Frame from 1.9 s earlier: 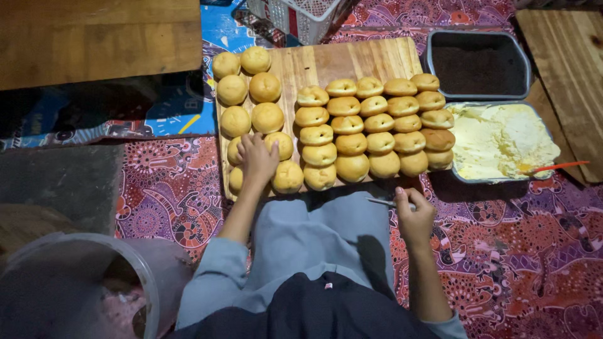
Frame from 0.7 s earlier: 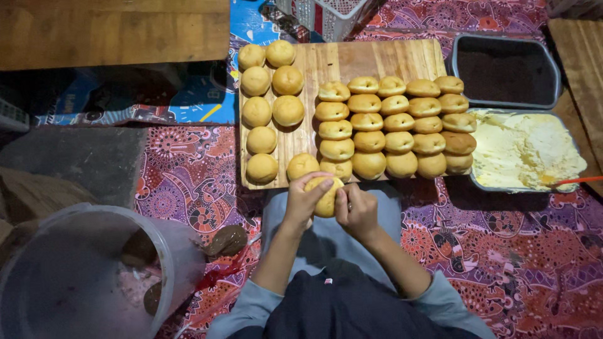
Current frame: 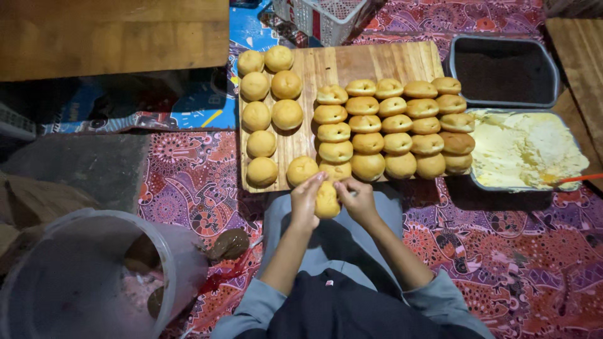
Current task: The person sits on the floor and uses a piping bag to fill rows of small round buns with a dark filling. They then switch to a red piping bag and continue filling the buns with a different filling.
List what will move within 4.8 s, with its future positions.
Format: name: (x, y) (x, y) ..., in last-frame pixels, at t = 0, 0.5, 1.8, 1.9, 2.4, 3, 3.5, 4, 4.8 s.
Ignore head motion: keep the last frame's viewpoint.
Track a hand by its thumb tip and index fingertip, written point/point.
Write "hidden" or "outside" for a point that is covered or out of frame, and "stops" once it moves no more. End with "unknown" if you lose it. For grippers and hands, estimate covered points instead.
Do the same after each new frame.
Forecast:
round golden bun: (326, 199) (324, 181) hidden hidden (300, 153) stops
round golden bun: (286, 114) (286, 114) (305, 155) (307, 160) (324, 174) (329, 182) (342, 188) (336, 186) (299, 135)
thin metal poking tool: (349, 191) (350, 182) (340, 175) (339, 174) (358, 184) (353, 194) hidden hidden (420, 180)
left hand: (319, 179)/(324, 174) (325, 198)/(325, 167) (296, 147)/(296, 136) (301, 154)/(298, 141) (319, 163)/(320, 149) (319, 168)/(328, 158) (331, 172)/(337, 162) (330, 174)/(327, 157) (292, 149)/(306, 130)
right hand: (336, 184)/(336, 190) (344, 168)/(347, 174) (348, 180)/(351, 175) (346, 180)/(351, 177) (368, 176)/(370, 181) (357, 204)/(366, 197) (353, 192)/(357, 195) (355, 177)/(355, 183) (446, 169)/(437, 174)

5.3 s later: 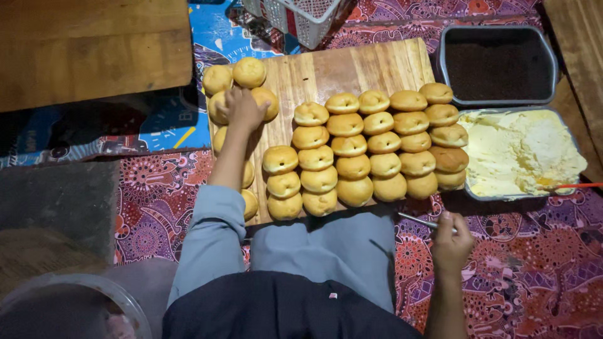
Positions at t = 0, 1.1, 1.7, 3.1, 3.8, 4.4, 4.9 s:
round golden-brown bun: (263, 104) (308, 242) (307, 229) (278, 139) (270, 136) stops
round golden bun: (249, 73) (249, 73) (249, 73) (249, 73) (277, 111) (291, 219) (305, 223)
thin metal poking tool: (423, 222) (334, 229) (334, 213) (402, 164) (342, 168) (323, 232) (332, 225)
left hand: (268, 106)/(247, 86) (311, 213)/(314, 200) (301, 194)/(309, 190) (275, 146)/(287, 124) (277, 114)/(265, 94) (298, 212)/(295, 195) (290, 207)/(300, 197)
right hand: (446, 212)/(438, 219) (335, 221)/(341, 227) (321, 205)/(324, 213) (421, 151)/(413, 159) (347, 171)/(348, 167) (315, 218)/(321, 223) (321, 208)/(326, 214)

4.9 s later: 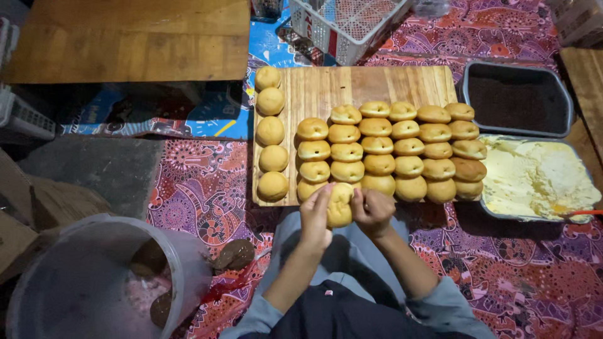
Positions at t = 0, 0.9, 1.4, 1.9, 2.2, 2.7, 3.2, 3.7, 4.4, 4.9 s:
round golden bun: (338, 204) (325, 129) (313, 110) stops
round golden bun: (272, 186) (272, 186) (272, 186) (287, 189) (285, 205) (305, 219) (308, 217) (308, 211) (277, 190) (274, 189)
thin metal poking tool: (364, 207) (384, 156) (401, 176) (327, 191) (313, 205) (325, 219) (328, 210) (324, 199) (338, 187) (364, 197)
left hand: (325, 189)/(334, 183) (326, 146)/(329, 116) (278, 131)/(274, 123) (290, 191)/(272, 181) (270, 191)/(277, 186) (306, 200)/(309, 196) (298, 199)/(302, 195) (325, 221)/(304, 197) (284, 202)/(279, 173) (264, 159)/(248, 150)
right hand: (355, 190)/(358, 198) (398, 145)/(395, 148) (418, 165)/(412, 173) (333, 191)/(333, 190) (319, 205)/(320, 204) (316, 208)/(321, 213) (318, 198)/(323, 206) (313, 190)/(320, 196) (345, 175)/(348, 182) (373, 184)/(373, 190)

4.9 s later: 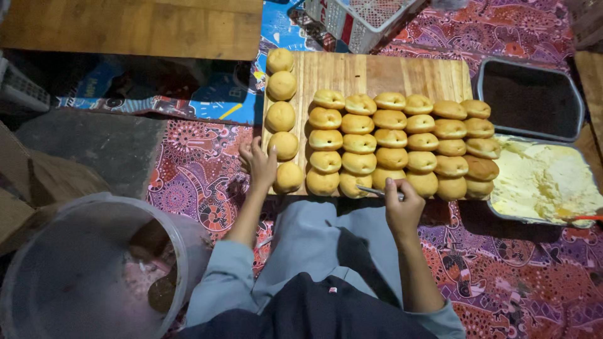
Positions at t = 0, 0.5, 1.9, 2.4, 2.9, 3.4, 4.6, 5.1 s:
round golden bun: (283, 146) (293, 171) (299, 171) (292, 158) stops
round golden bun: (281, 116) (281, 116) (281, 116) (281, 116) (303, 146) (329, 181) (333, 175) (292, 139)
thin metal poking tool: (378, 192) (338, 190) (330, 180) (382, 189) (350, 174) (351, 191) (355, 176) (384, 165)
left hand: (274, 147)/(258, 137) (278, 159)/(284, 154) (303, 185)/(306, 158) (272, 118)/(268, 122) (290, 136)/(293, 127) (333, 169)/(335, 161) (350, 192)/(328, 158) (289, 150)/(295, 132)
right hand: (388, 179)/(388, 185) (346, 190)/(347, 189) (341, 167)/(343, 174) (395, 176)/(394, 184) (356, 176)/(357, 174) (344, 178)/(346, 182) (348, 164)/(351, 172) (400, 152)/(396, 162)

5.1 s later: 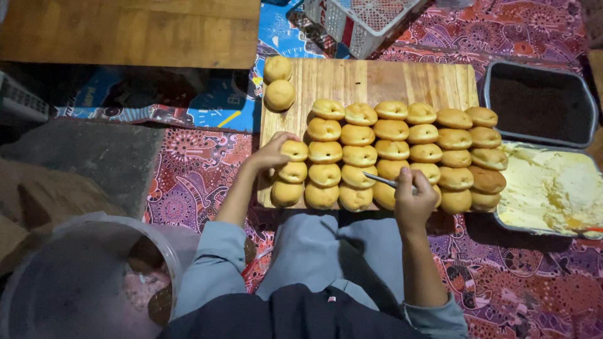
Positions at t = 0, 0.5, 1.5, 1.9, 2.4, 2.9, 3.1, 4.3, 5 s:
round golden bun: (280, 94) (289, 85) (332, 191) (337, 190) (334, 184) (300, 128) (295, 130) stops
round golden bun: (277, 70) (277, 70) (277, 70) (277, 70) (277, 70) (277, 70) (277, 70) (341, 199) (341, 199)
thin metal poking tool: (386, 182) (392, 191) (350, 180) (361, 179) (355, 175) (406, 176) (430, 193) hidden (362, 183)
left hand: (290, 160)/(297, 142) (294, 98)/(277, 80) (330, 173)/(335, 166) (333, 169)/(336, 162) (344, 201)/(331, 165) (297, 137)/(308, 125) (281, 98)/(282, 100) (340, 176)/(345, 174) (333, 180)/(336, 175)
right hand: (404, 169)/(399, 178) (409, 172)/(403, 181) (355, 177)/(357, 185) (353, 171)/(356, 179) (344, 162)/(349, 173) (431, 153)/(425, 160) (455, 166)/(446, 174) (359, 186)/(361, 192) (349, 178)/(352, 186)

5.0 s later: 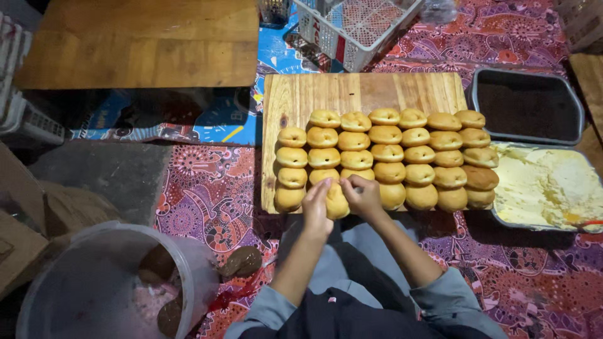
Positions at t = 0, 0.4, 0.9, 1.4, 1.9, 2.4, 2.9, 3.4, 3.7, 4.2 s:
round golden bun: (335, 201) (323, 167) (293, 120) stops
thin metal poking tool: (356, 188) (382, 185) (451, 272) (426, 240) (347, 242) (430, 252) stops
piping bag of dark filling: (235, 264) (235, 264) (235, 264) (235, 264) (231, 270) (276, 243) (347, 226) (464, 266) (480, 256) (483, 255)
left hand: (327, 184)/(330, 180) (323, 178)/(327, 147) (288, 126)/(297, 108) (240, 281)/(243, 278) (228, 257)/(206, 271) (266, 245)/(268, 251) (345, 231)/(336, 201) (474, 288)/(465, 262) (489, 283)/(482, 275) (488, 281)/(483, 272)
right hand: (342, 181)/(345, 188) (398, 170)/(396, 171) (459, 255)/(453, 261) (414, 239)/(431, 231) (335, 261)/(338, 249) (290, 270)/(286, 223) (346, 233)/(343, 208) (454, 247)/(459, 231) (465, 236)/(477, 226) (471, 229)/(469, 220)

